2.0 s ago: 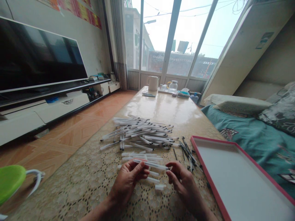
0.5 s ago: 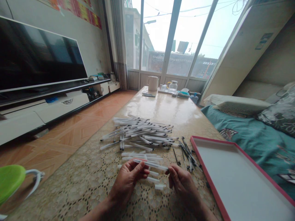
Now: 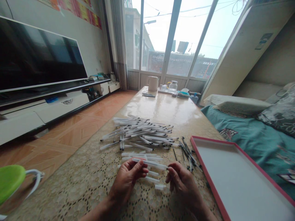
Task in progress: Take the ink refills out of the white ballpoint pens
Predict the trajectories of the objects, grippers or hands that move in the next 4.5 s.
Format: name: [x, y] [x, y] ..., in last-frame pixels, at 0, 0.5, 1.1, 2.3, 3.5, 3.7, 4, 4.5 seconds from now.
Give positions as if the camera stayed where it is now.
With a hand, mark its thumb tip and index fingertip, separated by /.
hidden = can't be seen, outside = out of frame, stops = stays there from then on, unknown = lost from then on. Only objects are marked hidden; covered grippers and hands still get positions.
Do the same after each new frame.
white ballpoint pen: [150, 163] [150, 163] [142, 162] hidden hidden hidden hidden hidden
white ballpoint pen: hidden hidden [140, 147] [140, 147] [154, 175] stops
left hand: [145, 163]/[145, 163] [144, 161]/[144, 161] [140, 159]/[137, 155] [139, 159]/[138, 158] [151, 172]/[149, 173] [149, 169]/[147, 173] [149, 167]/[146, 172] [150, 169]/[147, 175]
right hand: [169, 168]/[168, 174] [170, 167]/[173, 173] [202, 155]/[210, 156] [157, 151]/[154, 152] [161, 179]/[163, 188] [160, 179]/[164, 187] [161, 179]/[165, 185] [160, 179]/[163, 189]

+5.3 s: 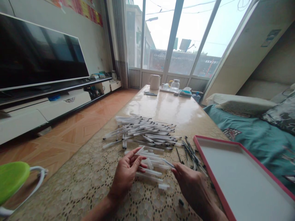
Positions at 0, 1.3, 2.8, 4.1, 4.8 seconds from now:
white ballpoint pen: [171, 165] [154, 164] stops
left hand: [145, 156]/[143, 150] [148, 162]/[148, 161] stops

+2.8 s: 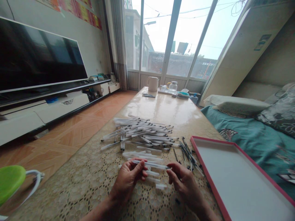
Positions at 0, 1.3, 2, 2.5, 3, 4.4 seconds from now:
white ballpoint pen: [151, 165] [151, 165] [151, 165] [143, 159] hidden hidden
left hand: [146, 163]/[146, 162] [146, 162]/[146, 162] [145, 162]/[145, 162] [139, 158]/[139, 157] [138, 157]/[129, 146] [148, 164]/[146, 163]
right hand: [168, 169]/[167, 174] [168, 169]/[166, 173] [168, 169]/[171, 172] [180, 161]/[183, 166] [200, 153]/[206, 151] [178, 154]/[174, 154]

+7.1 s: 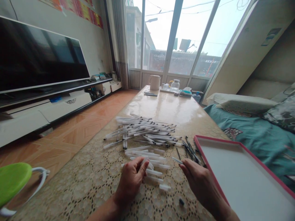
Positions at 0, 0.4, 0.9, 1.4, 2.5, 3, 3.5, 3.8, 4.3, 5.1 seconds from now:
white ballpoint pen: [180, 162] [165, 165] [157, 164] [155, 163] [155, 163] [155, 163] [155, 164] [155, 164] [154, 162] [146, 157]
left hand: [150, 162]/[150, 165] [157, 171]/[157, 163] [149, 163]/[151, 162] [148, 162]/[150, 161] [149, 162]/[150, 160] [149, 162]/[150, 161] [149, 162]/[150, 161] [149, 162]/[150, 161] [148, 161]/[148, 160] [142, 156]/[140, 151]
right hand: [183, 167]/[184, 172] [170, 171]/[169, 176] [177, 165]/[175, 178] [172, 169]/[171, 177] [173, 168]/[171, 177] [172, 168]/[169, 171] [173, 167]/[171, 177] [173, 167]/[170, 177] [173, 166]/[174, 167] [205, 152]/[208, 152]

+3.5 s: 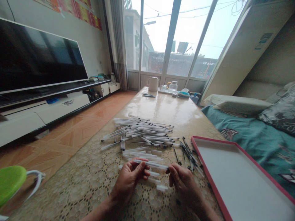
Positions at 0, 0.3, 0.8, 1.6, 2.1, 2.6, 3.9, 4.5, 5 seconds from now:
white ballpoint pen: [152, 165] [152, 165] [151, 163] [143, 158] hidden hidden hidden hidden hidden
white ballpoint pen: hidden hidden hidden hidden hidden [155, 145] [157, 176] [180, 161] [165, 163]
small black pen tip: [168, 169] [168, 169] hidden hidden [212, 161] [216, 143] stops
left hand: [146, 163]/[147, 162] [146, 163]/[147, 162] [145, 162]/[145, 161] [139, 157]/[138, 152] [139, 157]/[135, 150] [141, 158]/[139, 154] [153, 172]/[151, 180] [145, 161]/[143, 170] [147, 162]/[143, 149]
right hand: [169, 168]/[167, 177] [169, 168]/[167, 177] [170, 167]/[171, 167] [201, 152]/[204, 152] [186, 155]/[185, 151] [162, 146]/[158, 146] [162, 180]/[165, 185] [179, 167]/[184, 175] [170, 169]/[169, 175]

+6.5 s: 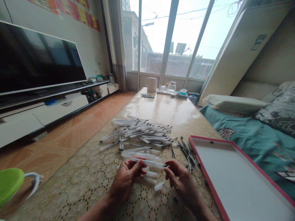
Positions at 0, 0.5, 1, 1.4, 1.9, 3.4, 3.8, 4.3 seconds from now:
left hand: [143, 162]/[145, 161] [144, 161]/[145, 160] [144, 162]/[145, 161] [144, 162]/[145, 161] [143, 161]/[144, 160] [140, 158]/[130, 144] [140, 158]/[134, 147] [139, 156]/[133, 147]
right hand: [166, 168]/[165, 173] [166, 167]/[165, 173] [166, 167]/[164, 174] [166, 167]/[164, 173] [165, 168]/[164, 175] [197, 154]/[198, 151] [221, 140]/[216, 138] [215, 143]/[213, 142]

